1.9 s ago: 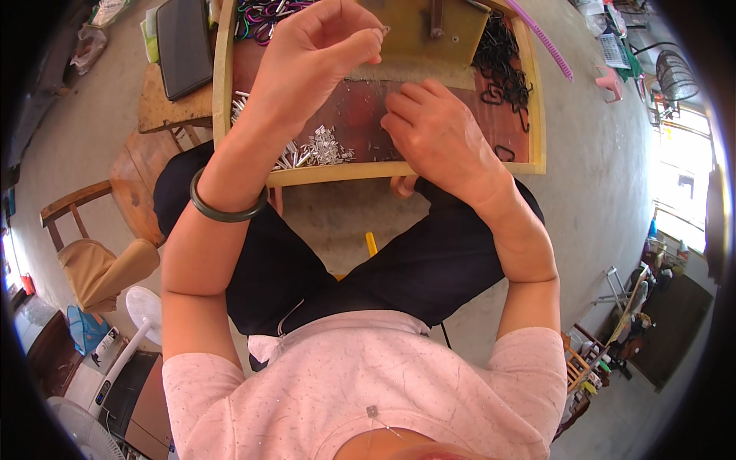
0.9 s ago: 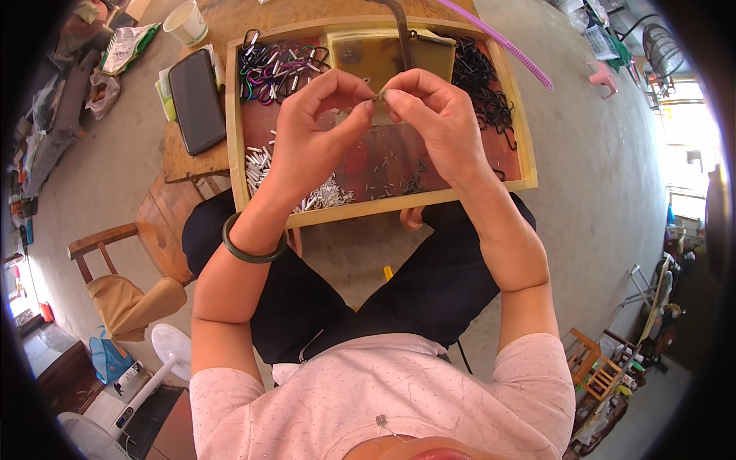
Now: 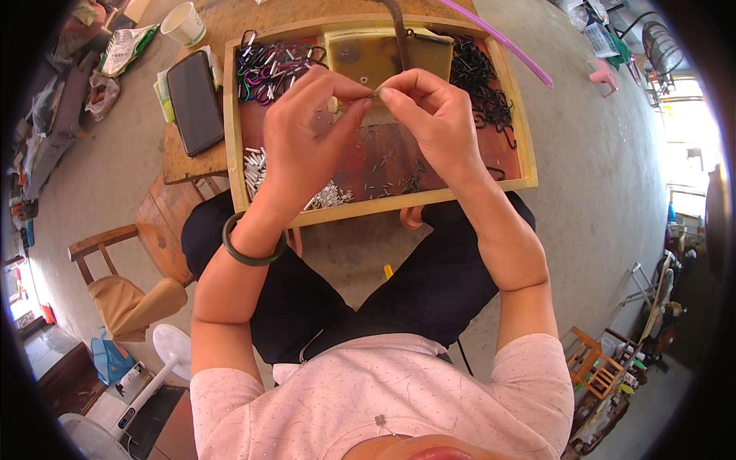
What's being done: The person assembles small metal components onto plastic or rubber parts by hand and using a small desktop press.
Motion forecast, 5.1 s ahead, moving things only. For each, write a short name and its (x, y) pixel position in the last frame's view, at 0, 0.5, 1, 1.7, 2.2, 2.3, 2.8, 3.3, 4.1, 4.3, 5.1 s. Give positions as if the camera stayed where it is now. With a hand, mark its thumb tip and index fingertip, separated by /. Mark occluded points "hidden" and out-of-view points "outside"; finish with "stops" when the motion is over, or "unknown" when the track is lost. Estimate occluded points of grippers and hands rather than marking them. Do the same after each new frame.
black carabiner hook: hidden hidden hidden hidden hidden hidden hidden hidden hidden (432, 90) (353, 42)
silver metal gate tube: hidden hidden (370, 109) (374, 114) (365, 93) (362, 94) (345, 44) (344, 47) (344, 47) (344, 47) hidden
left hand: (362, 104)/(357, 94) (362, 109)/(363, 105) (355, 110)/(357, 103) (360, 120)/(364, 108) (356, 106)/(358, 98) (356, 106)/(358, 97) (295, 57)/(297, 46) (276, 50)/(283, 44) (321, 59)/(328, 61) (377, 95)/(376, 92) (333, 34)/(324, 43)
right hand: (382, 94)/(378, 93) (376, 102)/(372, 101) (380, 108)/(377, 110) (381, 109)/(381, 113) (381, 98)/(372, 79) (376, 97)/(367, 80) (362, 34)/(356, 33) (379, 40)/(364, 29) (477, 119)/(478, 115) (441, 93)/(431, 91) (366, 58)/(362, 12)

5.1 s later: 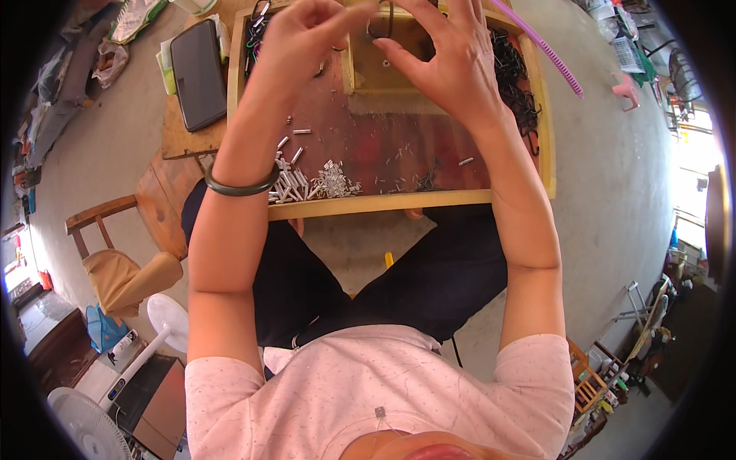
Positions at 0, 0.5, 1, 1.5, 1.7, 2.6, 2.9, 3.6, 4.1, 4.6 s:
left hand: (359, 10)/(347, 19) (371, 26)/(356, 27) (374, 35)/(343, 61) (371, 39)/(337, 71) (367, 49)/(346, 30) (359, 37)/(318, 4) (357, 38)/(315, 4) (354, 33)/(313, 2) (357, 34)/outside (361, 35)/outside
right hand: (394, 40)/outside (386, 38)/outside (387, 37)/outside (383, 10)/outside (385, 13)/outside (385, 16)/outside (385, 15)/outside (386, 95)/(376, 71) (358, 168)/(359, 161) (388, 48)/(382, 37)

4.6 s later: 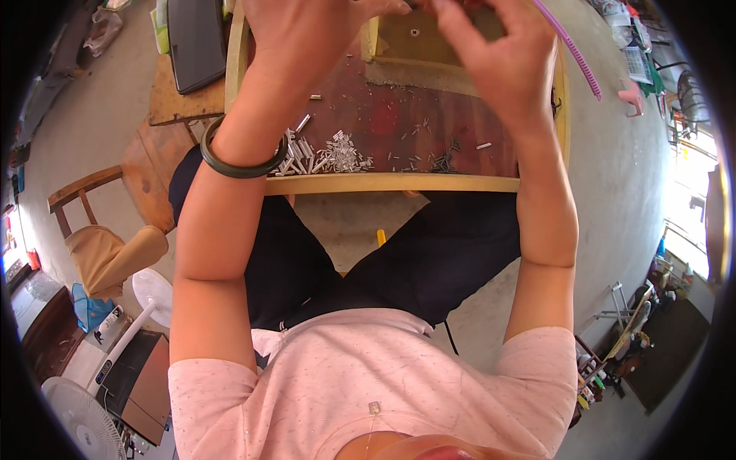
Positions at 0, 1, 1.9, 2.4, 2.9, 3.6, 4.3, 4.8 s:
tiny silver plunger pin: hidden hidden hidden hidden hidden hidden (428, 65) (446, 77)
left hand: outside outside (393, 1)/outside outside (383, 3)/outside (339, 19)/(319, 11) (416, 72)/(429, 58) (438, 81)/(438, 70)
right hand: (421, 14)/(417, 2) outside outside outside outside (349, 90)/(355, 83) (477, 121)/(476, 115) (465, 117)/(471, 110)

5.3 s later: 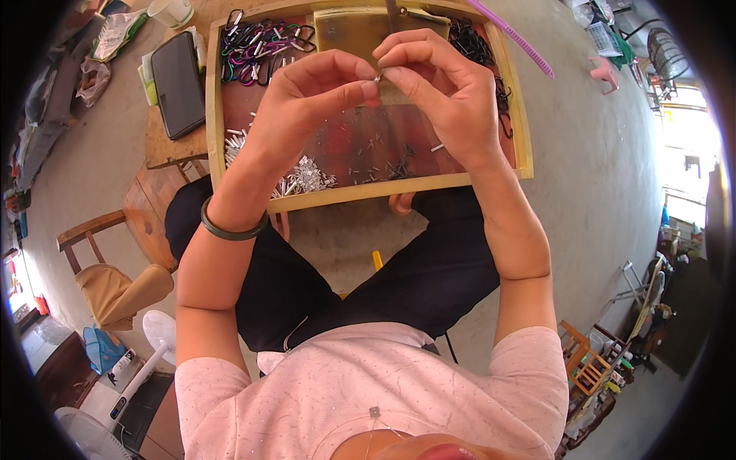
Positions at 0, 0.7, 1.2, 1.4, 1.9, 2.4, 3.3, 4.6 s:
silver metal gate tube: hidden hidden hidden hidden hidden hidden (360, 99) (351, 75)
tiny silver plunger pin: (377, 78) (367, 76) (364, 90) (362, 95) (359, 108) (363, 107) hidden hidden
left hand: (367, 90)/(371, 79) (360, 83)/(366, 82) (324, 69)/(329, 69) (326, 71)/(330, 73) (350, 112)/(353, 102) (351, 111)/(356, 99) (350, 103)/(348, 96) (343, 88)/(341, 77)
right hand: (391, 71)/(382, 61) (378, 79)/(369, 70) (387, 140)/(380, 132) (388, 152)/(381, 140) (380, 120)/(381, 119) unknown

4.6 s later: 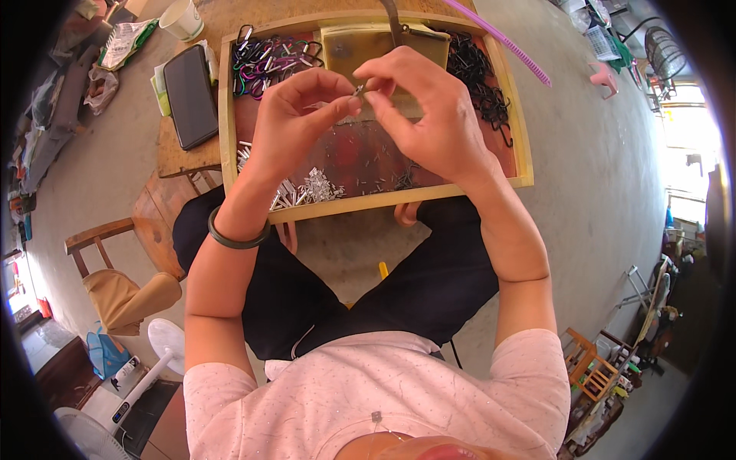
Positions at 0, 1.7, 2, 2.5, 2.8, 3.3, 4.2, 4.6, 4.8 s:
black carabiner hook: hidden (484, 171) (483, 171) (481, 166) (470, 136) (341, 52) (343, 30) stops
silver metal gate tube: (359, 90) (338, 40) stops
left hand: (351, 102)/(349, 92) (281, 44)/(290, 40) (300, 49)/(308, 47) (306, 57)/(315, 57) (330, 64)/(337, 65) (343, 61)/(346, 69) (351, 44)/(324, 51) (346, 45)/(325, 57) (344, 45)/(322, 69)
right hand: (376, 92)/(366, 75) (489, 157)/(489, 154) (493, 162)/(493, 158) (491, 160)/(492, 155) (476, 134)/(476, 128) (374, 67)/(357, 41) (356, 52)/(352, 10) stops

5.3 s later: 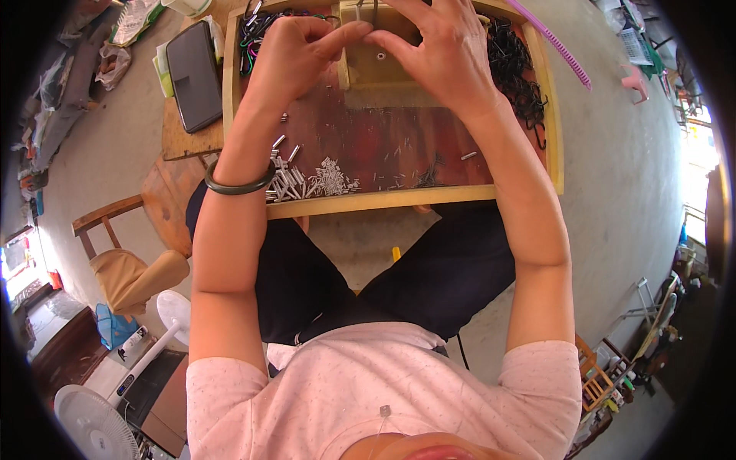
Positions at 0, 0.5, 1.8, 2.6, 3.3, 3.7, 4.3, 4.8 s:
left hand: (364, 25)/(327, 60) (362, 39)/(327, 56) (350, 31)/outside (349, 25)/outside (358, 27)/outside (358, 24)/outside (360, 23)/outside (357, 31)/outside
right hand: (381, 34)/outside (374, 0)/outside (394, 6)/outside (387, 164)/(393, 155) (378, 176)/(374, 176) (376, 174)/(372, 170) (368, 174)/(367, 168) (399, 10)/(390, 0)

